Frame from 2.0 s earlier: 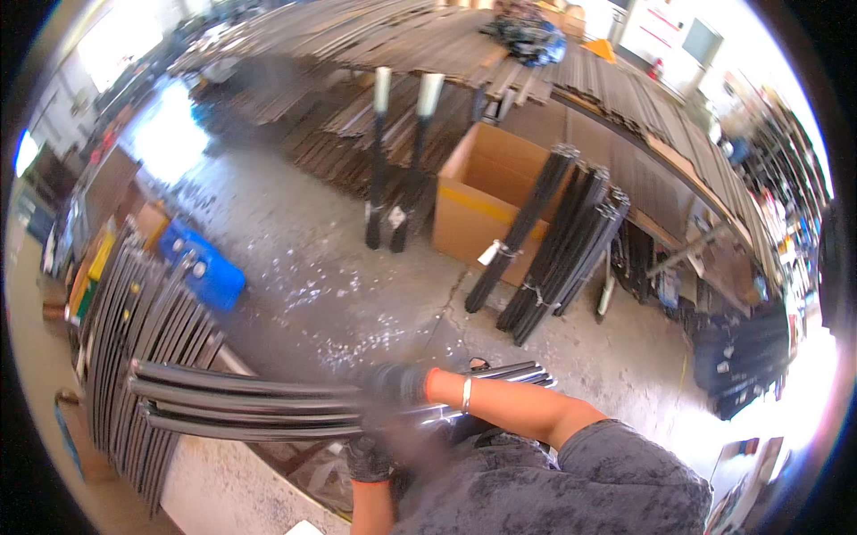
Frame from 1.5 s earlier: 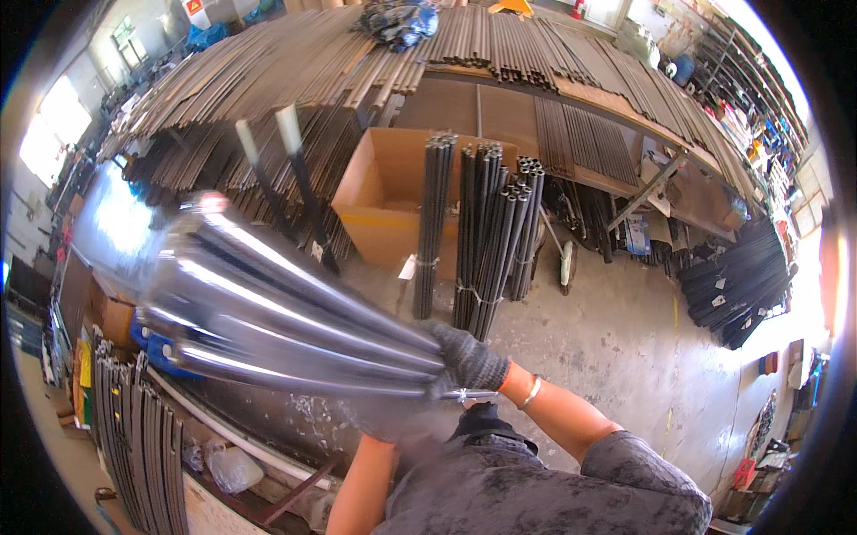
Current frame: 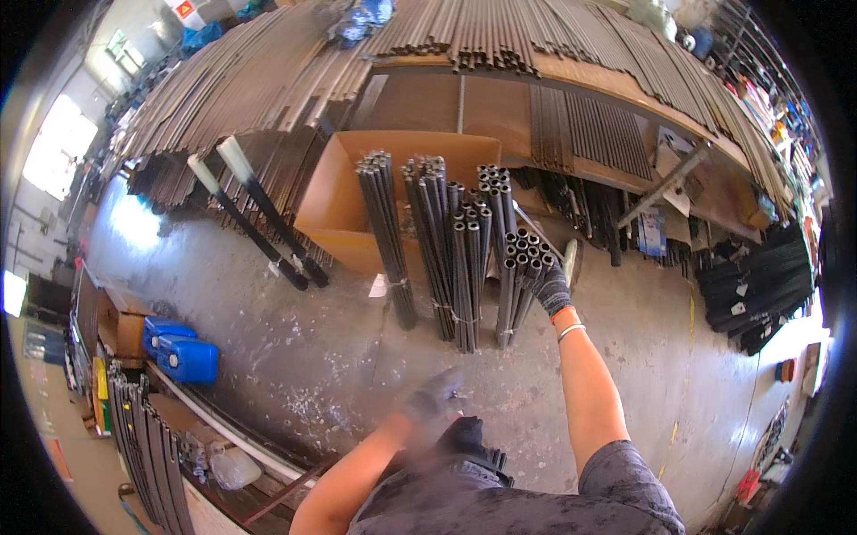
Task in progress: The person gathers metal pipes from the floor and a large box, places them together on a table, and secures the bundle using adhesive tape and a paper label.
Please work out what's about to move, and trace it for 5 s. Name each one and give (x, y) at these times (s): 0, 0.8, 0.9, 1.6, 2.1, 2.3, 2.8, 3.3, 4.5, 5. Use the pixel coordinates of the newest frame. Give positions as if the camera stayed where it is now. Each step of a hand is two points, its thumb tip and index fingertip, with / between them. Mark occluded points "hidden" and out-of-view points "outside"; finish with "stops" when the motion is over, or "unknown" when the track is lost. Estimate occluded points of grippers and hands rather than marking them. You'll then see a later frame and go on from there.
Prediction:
bundle of metal pipes: (520, 281) (491, 288) (491, 288) hidden hidden hidden hidden hidden hidden hidden
left hand: (465, 404)/(463, 374) (354, 467)/(344, 456) (351, 469)/(343, 459) outside outside outside outside outside outside outside
right hand: (521, 270)/(523, 252) (499, 260)/(514, 240) (492, 262)/(507, 242) (308, 442)/(304, 434) outside outside outside outside (238, 531)/(241, 531) outside/(236, 534)

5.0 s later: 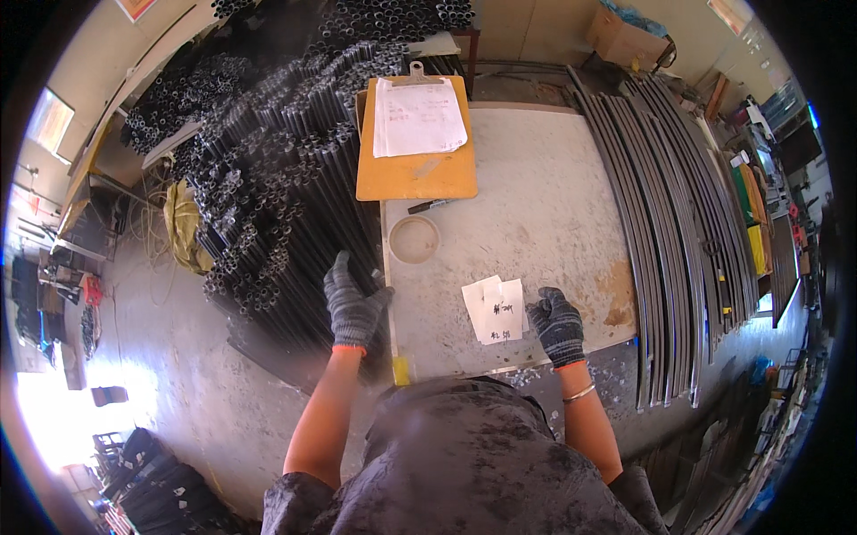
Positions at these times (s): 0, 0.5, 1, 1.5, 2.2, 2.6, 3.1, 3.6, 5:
strip of clear adhesive tape: (427, 169) (427, 169) hidden hidden (416, 206) (372, 183) (281, 216) (264, 284) (404, 300)
left hand: (378, 285)/(348, 255) (373, 280)/(373, 279) (403, 293)/(398, 284) (431, 317)/(430, 303) (334, 162)/(353, 179) (279, 120)/(304, 129) (138, 196)/(157, 184) (136, 317)/(139, 299) (402, 296)/(405, 306)
right hand: (528, 309)/(542, 295) (449, 211)/(448, 167) (458, 230)/(460, 222) (451, 288)/(438, 289) (504, 175)/(497, 187) (418, 216)/(397, 187) (396, 239)/(379, 220) (412, 227)/(404, 225) (432, 288)/(427, 277)

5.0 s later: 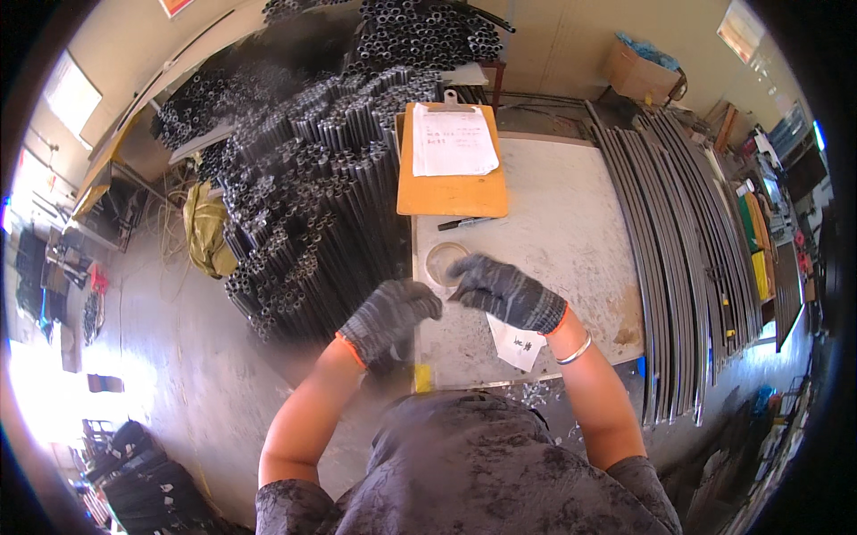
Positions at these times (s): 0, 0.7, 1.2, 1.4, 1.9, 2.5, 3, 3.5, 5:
white paper label with handwriting: (522, 346) (522, 346) (522, 346) (522, 346) (522, 346) (522, 346) (522, 346) (522, 346) (552, 332)
small stack of white paper labels: (499, 336) (499, 336) (499, 336) (499, 336) (499, 336) (499, 336) (499, 336) (499, 336) (510, 318)
strip of clear adhesive tape: (445, 300) (419, 294) (444, 295) (450, 288) (458, 269) (403, 261) (424, 282) hidden hidden
left hand: (437, 301)/(437, 312) (407, 311)/(414, 308) (426, 308)/(432, 313) (431, 296)/(440, 307) (441, 279)/(444, 290) (390, 276)/(392, 269) (423, 296)/(425, 293) (394, 333)/(398, 334) (506, 316)/(494, 288)
right hand: (465, 294)/(462, 284) (426, 300)/(421, 295) (459, 274)/(461, 274) (477, 263)/(478, 267) (493, 250)/(495, 252) (501, 205)/(502, 196) (429, 285)/(423, 290) (601, 282)/(592, 289) (529, 339)/(543, 317)

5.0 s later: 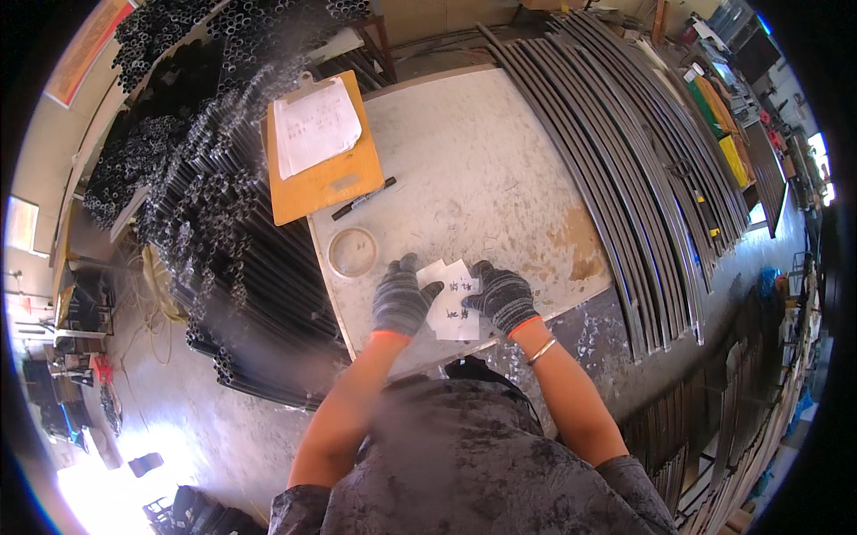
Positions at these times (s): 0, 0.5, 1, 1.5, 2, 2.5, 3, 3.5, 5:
white paper label with handwriting: (459, 306) (478, 274) (452, 258) (436, 350) (415, 344) (521, 295) (560, 270) (573, 295) (563, 310)
small stack of white paper labels: (435, 288) (417, 300) (397, 297) stops
left hand: (434, 285)/(413, 258) (398, 293)/(385, 274) (426, 269)/(426, 267) (438, 335)/(445, 302) (415, 331)/(416, 317) (513, 298)/(489, 253) (533, 278)/(521, 250) (517, 268)/(522, 249) (524, 278)/(529, 271)
right hand: (468, 301)/(479, 271) (493, 276)/(492, 273) (487, 281)/(483, 280) (437, 332)/(430, 305) (440, 350)/(447, 319) (521, 290)/(521, 283) (542, 290)/(545, 279) (543, 294)/(541, 273) (537, 278)/(527, 249)

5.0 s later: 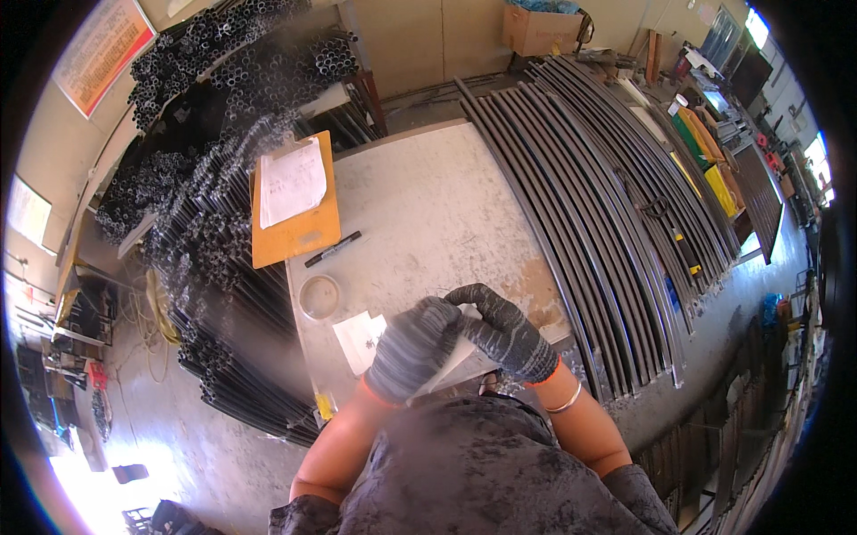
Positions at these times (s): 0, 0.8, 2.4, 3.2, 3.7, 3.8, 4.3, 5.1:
white paper label with handwriting: (453, 356) (482, 340) (459, 324) (480, 300) (448, 308) (461, 299) (456, 314) (455, 283)
left hand: (451, 326)/(453, 320) (398, 322)/(382, 276) (456, 336)/(450, 328) (462, 346)/(463, 328) (448, 319)/(446, 312) (447, 322)/(434, 307) (455, 335)/(457, 330) (440, 325)/(441, 319)
right hand: (461, 326)/(454, 300) (490, 314)/(491, 304) (474, 332)/(477, 330) (476, 313)/(468, 306) (458, 331)/(455, 309) (458, 328)/(452, 313) (466, 326)/(463, 317) (458, 327)/(459, 322)

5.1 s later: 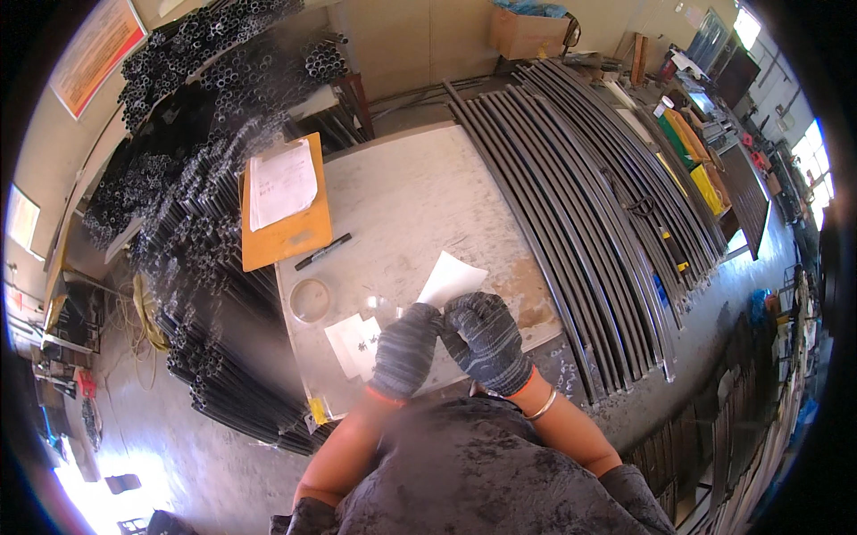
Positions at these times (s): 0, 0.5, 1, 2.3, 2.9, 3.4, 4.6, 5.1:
white paper label with handwriting: (450, 282) (413, 261) (453, 270) (547, 388) (494, 391) (467, 387) (553, 290) (553, 290)
single long metal pipe: hidden hidden hidden hidden hidden hidden (539, 204) (527, 231)
left hand: (435, 325)/(436, 319) (395, 286)/(402, 296) (437, 310)/(436, 306) (434, 255)/(437, 246) (502, 350)/(504, 353) (480, 344)/(489, 347) (491, 277)/(496, 258) (490, 274)/(493, 257)
right hand: (454, 326)/(456, 321) (509, 346)/(508, 319) (448, 317)/(442, 295) (570, 375)/(553, 373) (508, 379)/(513, 363) (465, 387)/(463, 359) (553, 253)/(561, 248) (535, 268)/(533, 266)

